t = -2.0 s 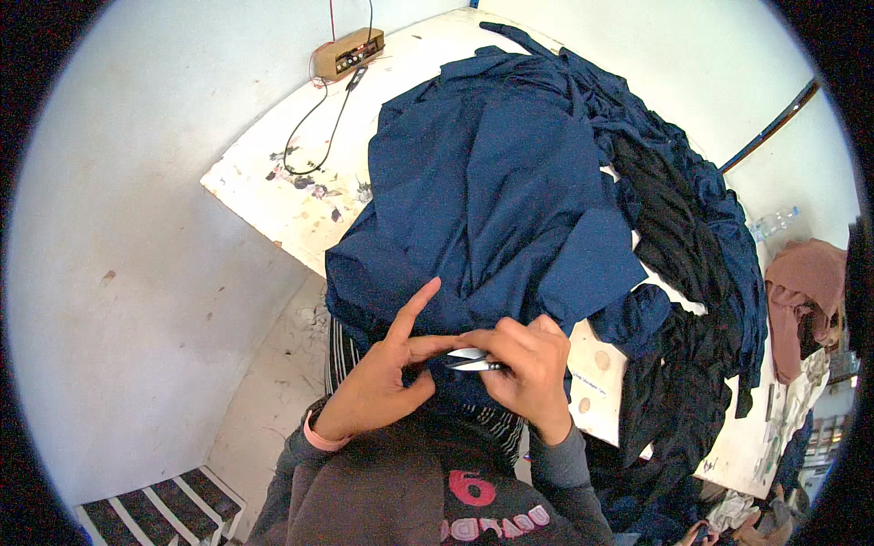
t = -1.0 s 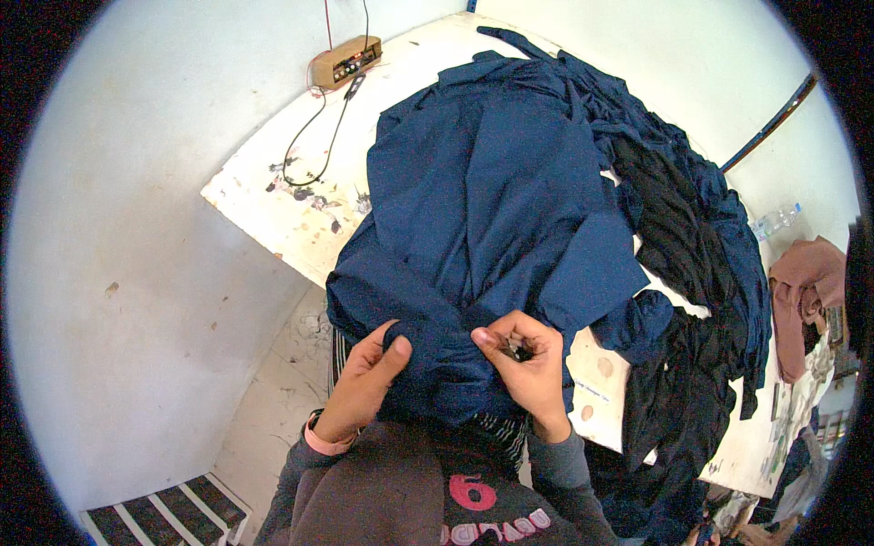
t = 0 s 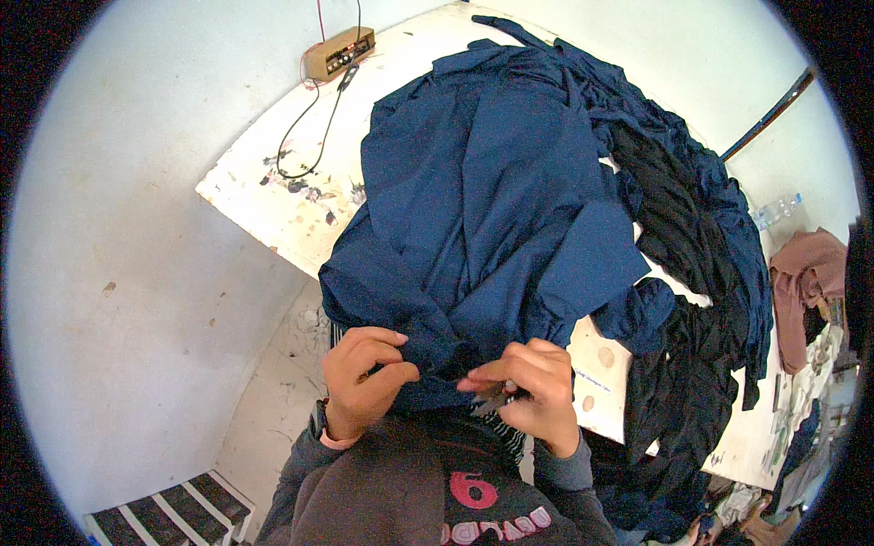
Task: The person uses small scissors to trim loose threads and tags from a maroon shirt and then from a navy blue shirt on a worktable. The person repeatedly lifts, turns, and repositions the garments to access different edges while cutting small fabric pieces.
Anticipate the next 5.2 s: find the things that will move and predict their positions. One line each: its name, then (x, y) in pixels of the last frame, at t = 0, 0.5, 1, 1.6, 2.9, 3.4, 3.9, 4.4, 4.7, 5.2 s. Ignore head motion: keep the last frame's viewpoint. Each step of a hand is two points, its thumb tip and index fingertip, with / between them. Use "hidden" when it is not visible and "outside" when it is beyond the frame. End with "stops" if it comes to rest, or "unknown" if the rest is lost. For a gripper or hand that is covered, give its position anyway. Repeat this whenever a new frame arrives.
small black thread snips: (497, 396) (493, 350) (490, 356) (472, 368) (541, 344) (523, 379) (478, 405) (468, 412) (473, 405) (462, 414)
left hand: (408, 378)/(412, 370) (414, 377)/(417, 370) (417, 374)/(418, 368) (424, 366)/(423, 361) (422, 339)/(419, 314) (426, 365)/(456, 327) (444, 372)/(429, 360) (448, 381)/(425, 364) (440, 368)/(425, 347) (440, 386)/(451, 351)
right hand: (482, 397)/(470, 382) (475, 358)/(490, 335) (476, 363)/(486, 345) (472, 379)/(479, 358) (482, 340)/(505, 331) (474, 352)/(493, 346) (459, 381)/(458, 354) (467, 386)/(457, 357) (467, 383)/(455, 352) (460, 391)/(446, 369)

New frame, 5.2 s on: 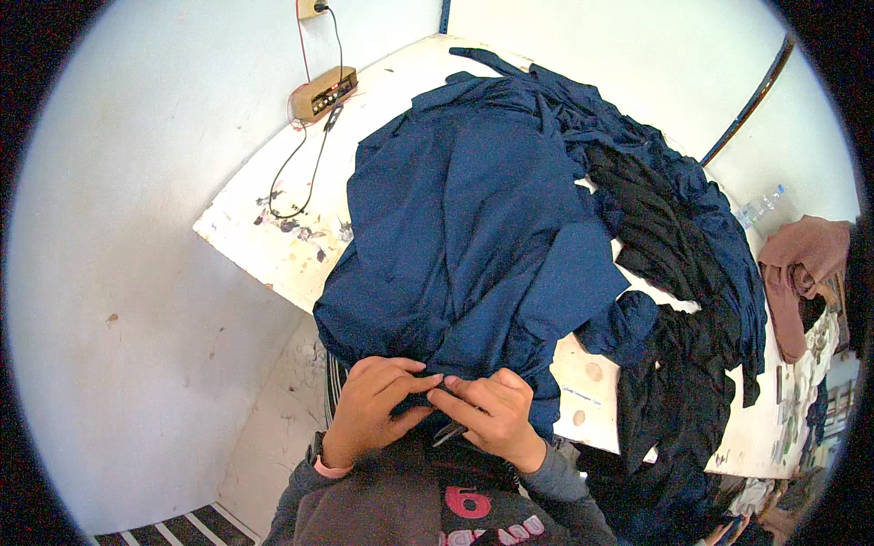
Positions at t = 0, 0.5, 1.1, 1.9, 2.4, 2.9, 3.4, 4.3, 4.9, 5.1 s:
navy blue shirt: (457, 250) (456, 260) (459, 262) (442, 274) (450, 272) (476, 266) (484, 263) (499, 280) (445, 270) (448, 272)
small black thread snips: (451, 433) (542, 337) (531, 333) (599, 419) (583, 371) (560, 382) (529, 379) (753, 280) (445, 406) (487, 362)
left hand: (430, 409)/(437, 375) (423, 379)/(418, 333) (375, 346)/(379, 312) (320, 303)/(302, 270) (435, 352)/(431, 336) (507, 347)/(499, 344) (507, 346)/(502, 343) (462, 409)/(463, 336) (252, 319)/(279, 317) (262, 315)/(282, 307)
right hand: (448, 412)/(433, 392) (500, 320)/(514, 291) (494, 315)/(502, 292) (600, 420)/(590, 405) (559, 353)/(561, 346) (536, 372)/(546, 358) (515, 374)/(530, 375) (717, 257)/(727, 247) (450, 405)/(435, 374) (510, 369)/(494, 336)

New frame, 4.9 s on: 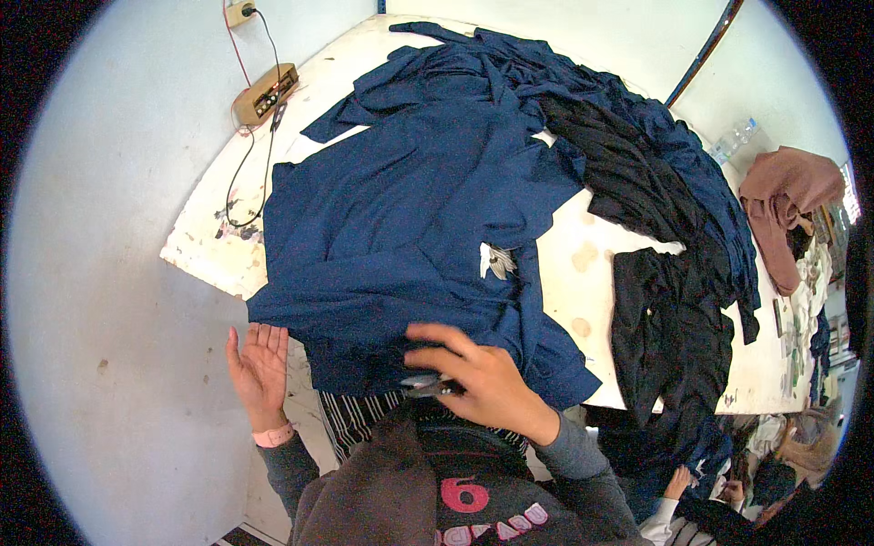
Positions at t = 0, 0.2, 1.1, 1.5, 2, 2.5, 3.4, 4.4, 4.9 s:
navy blue shirt: (410, 246) (412, 246) (431, 262) (430, 266) (420, 264) stops
small black thread snips: (430, 386) (467, 334) (642, 310) (512, 331) (406, 326) (447, 331) (428, 360) (426, 330) (436, 321)
left hand: (229, 332)/(255, 324) (238, 325)/(256, 314) (338, 272)/(320, 282) (340, 337)/(319, 292) (348, 349)/(336, 296) (350, 344)/(344, 295) (389, 352)/(382, 349) (315, 336)/(299, 304) (379, 347)/(378, 337)
right hand: (436, 384)/(413, 355) (493, 337)/(469, 305) (626, 310)/(628, 293) (494, 350)/(502, 305) (402, 336)/(402, 317) (410, 336)/(424, 327) (418, 362)/(421, 347) (389, 339)/(388, 327) (424, 327)/(431, 302)

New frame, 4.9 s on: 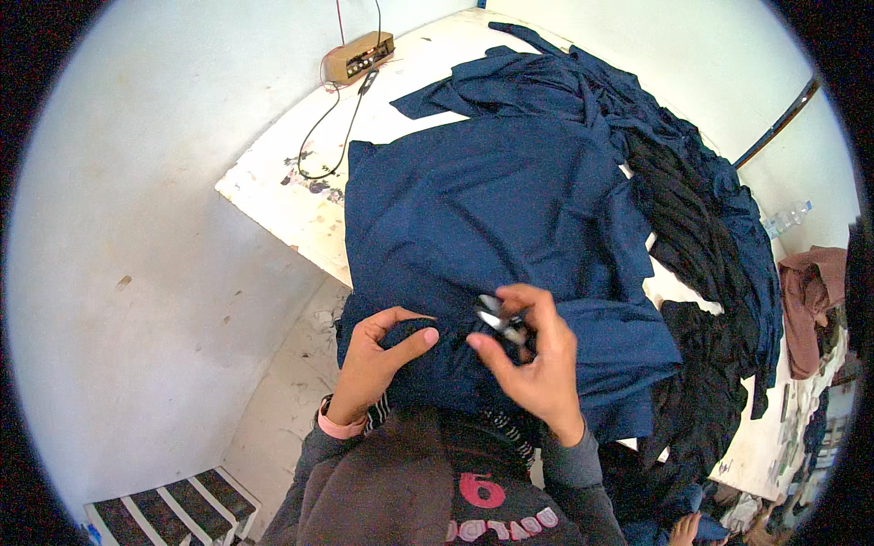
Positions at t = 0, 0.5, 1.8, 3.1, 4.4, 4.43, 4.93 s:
small black thread snips: (503, 324) (477, 348) (488, 366) (505, 359) (519, 367) (516, 367) (526, 354)
left hand: (435, 336)/(434, 325) (440, 341)/(438, 330) (424, 366)/(429, 354) (448, 387)/(461, 383) (443, 360)/(441, 327) stops
right hand: (488, 326)/(502, 304) (460, 341)/(472, 331) (465, 354)/(464, 345) (468, 359)/(487, 322) (491, 367)/(508, 352) (487, 369)/(503, 354) (495, 350)/(509, 339)

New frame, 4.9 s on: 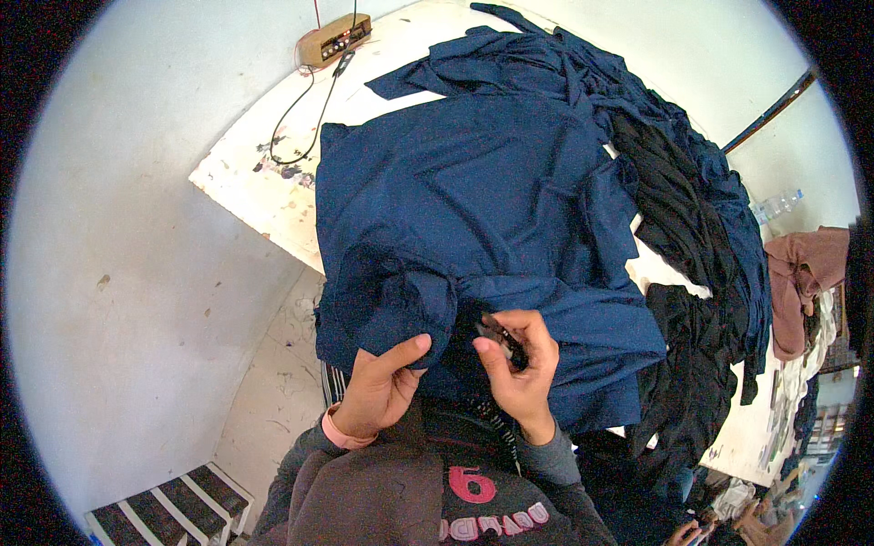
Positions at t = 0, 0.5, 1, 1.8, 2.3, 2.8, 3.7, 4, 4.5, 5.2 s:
small black thread snips: (504, 340) (530, 286) (495, 346) (503, 366) (574, 338) (488, 335) (523, 347) (528, 285) (448, 362) (481, 348)
left hand: (416, 343)/(419, 312) (431, 357)/(428, 314) (428, 354)/(422, 307) (439, 357)/(434, 319) (444, 367)/(443, 328) (377, 307)/(356, 282) (427, 318)/(435, 325) (404, 288)/(432, 273) (387, 281)/(420, 233) (413, 285)/(404, 228)
right hand: (471, 336)/(485, 324) (511, 279)/(500, 295) (455, 339)/(461, 337) (468, 361)/(468, 338) (522, 325)/(529, 317) (448, 336)/(458, 309) (469, 337)/(486, 295) (500, 273)/(508, 259) (457, 355)/(435, 322) (471, 353)/(480, 333)

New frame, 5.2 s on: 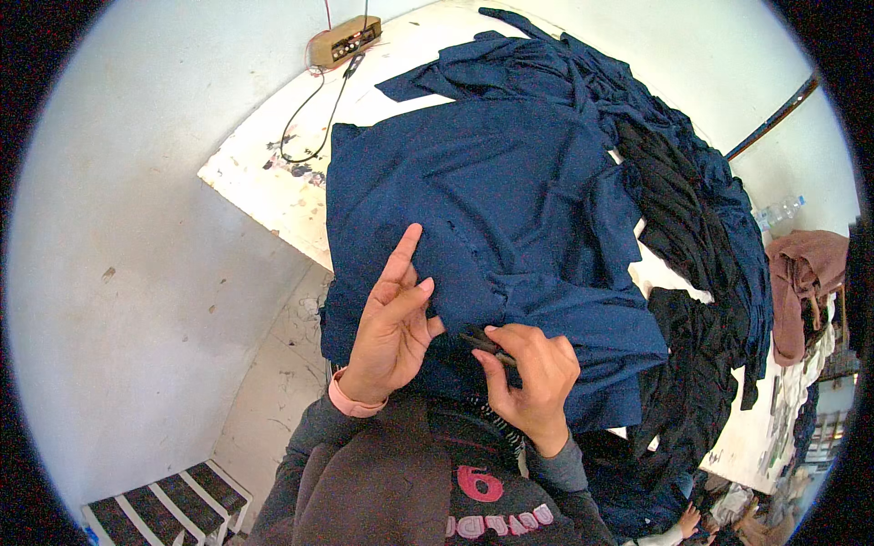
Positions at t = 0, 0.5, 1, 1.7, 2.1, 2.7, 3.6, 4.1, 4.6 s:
small black thread snips: (489, 347) (471, 341) (472, 346) (504, 339) (517, 342) (524, 342) (572, 303) (519, 343) (517, 327)
left hand: (424, 283)/(416, 228) (424, 283)/(422, 233) (431, 282)/(422, 232) (466, 344)/(466, 303) (460, 348)/(461, 331) (445, 332)/(452, 313) (435, 339)/(431, 313) (457, 342)/(451, 329) (465, 364)/(471, 343)
right hand: (480, 351)/(489, 331) (471, 350)/(478, 332) (468, 355)/(476, 336) (468, 334)/(476, 322) (476, 338)/(477, 316) (499, 338)/(515, 320) (549, 296)/(542, 304) (464, 349)/(485, 313) (485, 324)/(489, 324)

